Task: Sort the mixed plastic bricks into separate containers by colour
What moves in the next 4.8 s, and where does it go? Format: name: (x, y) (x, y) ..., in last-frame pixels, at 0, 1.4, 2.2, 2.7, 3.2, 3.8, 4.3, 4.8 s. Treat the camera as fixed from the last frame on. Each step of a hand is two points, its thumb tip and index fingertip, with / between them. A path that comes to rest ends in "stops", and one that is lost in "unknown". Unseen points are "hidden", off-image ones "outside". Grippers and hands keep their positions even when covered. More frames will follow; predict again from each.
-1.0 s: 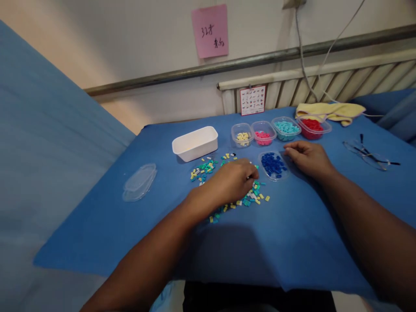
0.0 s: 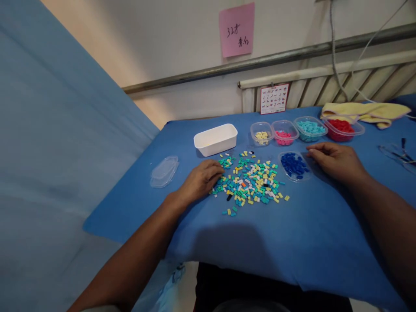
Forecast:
small black brick: (229, 198) (229, 198) hidden hidden (214, 172) hidden hidden (221, 166)
left hand: (223, 175)/(226, 174) (274, 190)/(264, 166) (216, 177)/(219, 180) (218, 184)/(225, 183) (217, 173)/(215, 170) (213, 165)/(210, 167) (213, 164)/(214, 163) (225, 168)/(221, 165)
right hand: (309, 152)/(306, 150) (307, 154)/(304, 152) (307, 155)/(304, 152) (307, 154)/(305, 152) (308, 155)/(306, 153) (307, 155)/(306, 153) (304, 154)/(303, 152) (289, 159)/(285, 153)

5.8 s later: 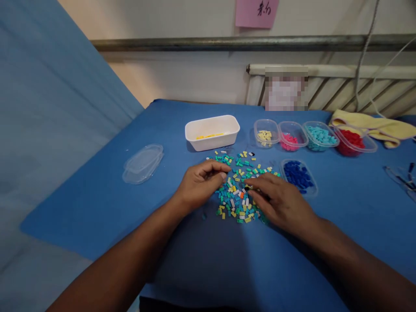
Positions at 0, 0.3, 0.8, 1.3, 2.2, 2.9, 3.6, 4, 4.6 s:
small black brick: (247, 188) (246, 187) (245, 185) (246, 193) (245, 197) hidden hidden (232, 182) (234, 186)
left hand: (229, 177)/(230, 172) (231, 181)/(235, 178) (244, 191)/(243, 189) (245, 198)/(244, 196) (245, 201)/(244, 198) (215, 170)/(216, 164) (224, 176)/(224, 172) (233, 188)/(233, 181) (237, 189)/(236, 184)
right hand: (252, 193)/(244, 187) (252, 193)/(245, 192) (251, 193)/(246, 188) (248, 199)/(247, 195) (246, 201)/(246, 201) (256, 158)/(251, 156) (245, 180)/(243, 174) (238, 187)/(236, 182) (238, 190)/(236, 190)

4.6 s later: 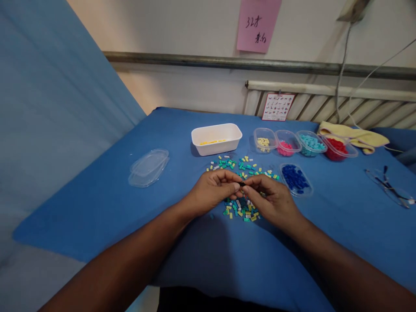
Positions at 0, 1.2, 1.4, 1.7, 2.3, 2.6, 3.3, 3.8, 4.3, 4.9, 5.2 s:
clear lid holding dark blue bricks: (296, 179) (296, 179) (296, 179) (294, 178) (292, 176) (291, 176) (311, 173) (318, 174) (318, 174) (318, 174) (307, 170)
pile of mixed plastic bricks: (240, 182) (240, 182) (240, 182) (240, 182) (246, 186) (245, 185) (244, 180) (248, 190) stops
small black brick: (242, 185) (225, 167) (220, 169) (213, 171) (201, 174) stops
left hand: (245, 187)/(242, 184) (224, 172)/(225, 167) (205, 166)/(207, 164) (210, 171)/(212, 170) (240, 201)/(245, 184) (247, 211)/(254, 190) (264, 238)/(275, 224) (237, 184)/(244, 183) (259, 207)/(261, 200) (240, 187)/(243, 187) (207, 167)/(209, 166)
right hand: (244, 189)/(243, 189) (251, 184)/(247, 182) (258, 181)/(255, 178) (278, 167)/(275, 163) (309, 179)/(307, 184) (306, 179)/(306, 183) (323, 172)/(322, 173) (278, 202)/(272, 205) (273, 203)/(271, 204) (272, 189)/(271, 179) (297, 173)/(313, 156)

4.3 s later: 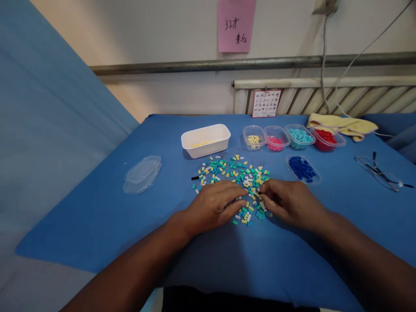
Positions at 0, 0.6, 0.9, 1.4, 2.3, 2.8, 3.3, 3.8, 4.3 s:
clear lid holding dark blue bricks: (303, 169) (303, 169) (296, 164) (315, 161) (323, 167) stops
clear plastic lid: (142, 173) (142, 173) (142, 173) (142, 173) (148, 171) (167, 167) (292, 166) (288, 176) (288, 167)
left hand: (246, 205)/(249, 198) (229, 187)/(233, 187) (198, 170)/(201, 169) (199, 167)/(202, 166) (156, 175)/(148, 168) (167, 165)/(168, 171) (267, 174)/(263, 176) (215, 166)/(219, 162) (256, 225)/(258, 192)
right hand: (263, 200)/(261, 200) (260, 186)/(259, 176) (288, 168)/(303, 149) (306, 164)/(324, 149) (282, 178)/(279, 164) (279, 181)/(275, 170) (297, 163)/(296, 150) (287, 178)/(284, 165) (273, 193)/(262, 177)

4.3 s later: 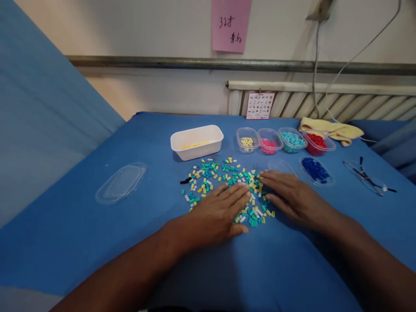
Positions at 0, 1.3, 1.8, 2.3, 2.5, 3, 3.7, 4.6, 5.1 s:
clear lid holding dark blue bricks: (316, 171) (316, 171) (316, 171) (316, 171) (316, 171) (316, 171) (312, 167) (324, 166) (324, 166)
clear plastic lid: (281, 169) (281, 169) (281, 169) (281, 169) (281, 169) (281, 169) (281, 169) (289, 177) (291, 176)
left hand: (249, 234)/(252, 198) (237, 204)/(230, 178) (226, 238)/(226, 202) (197, 287)/(207, 261) (187, 302)/(198, 277) (185, 298)/(195, 277) (183, 293)/(192, 275) (186, 299)/(193, 280) (258, 274)/(252, 266)
right hand: (266, 199)/(256, 182) (237, 231)/(232, 188) (272, 236)/(262, 202) (285, 257)/(273, 239) (293, 257)/(279, 240) (295, 257)/(282, 242) (311, 175)/(328, 169) (285, 186)/(280, 183) (276, 174)/(269, 171)

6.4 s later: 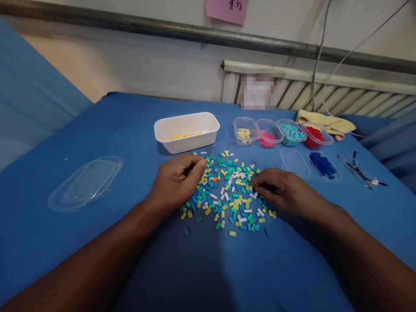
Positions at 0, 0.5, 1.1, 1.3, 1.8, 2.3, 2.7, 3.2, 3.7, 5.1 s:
small yellow brick: hidden hidden (288, 163) (293, 174) stops
left hand: (205, 163)/(206, 168) (198, 157)/(199, 161) (199, 159)/(200, 161) (195, 157)/(196, 159) (192, 155)/(194, 159) (196, 158)/(197, 161) (211, 171)/(210, 173) (204, 166)/(203, 169) (207, 166)/(204, 169) (208, 167)/(206, 171)
right hand: (258, 189)/(252, 191) (283, 170)/(277, 162) (295, 167)/(286, 163) (298, 165)/(289, 159) (290, 176)/(282, 171) (268, 201)/(262, 202) (282, 200)/(276, 199) (278, 219)/(280, 226) (279, 218)/(285, 228) (275, 218)/(286, 230)

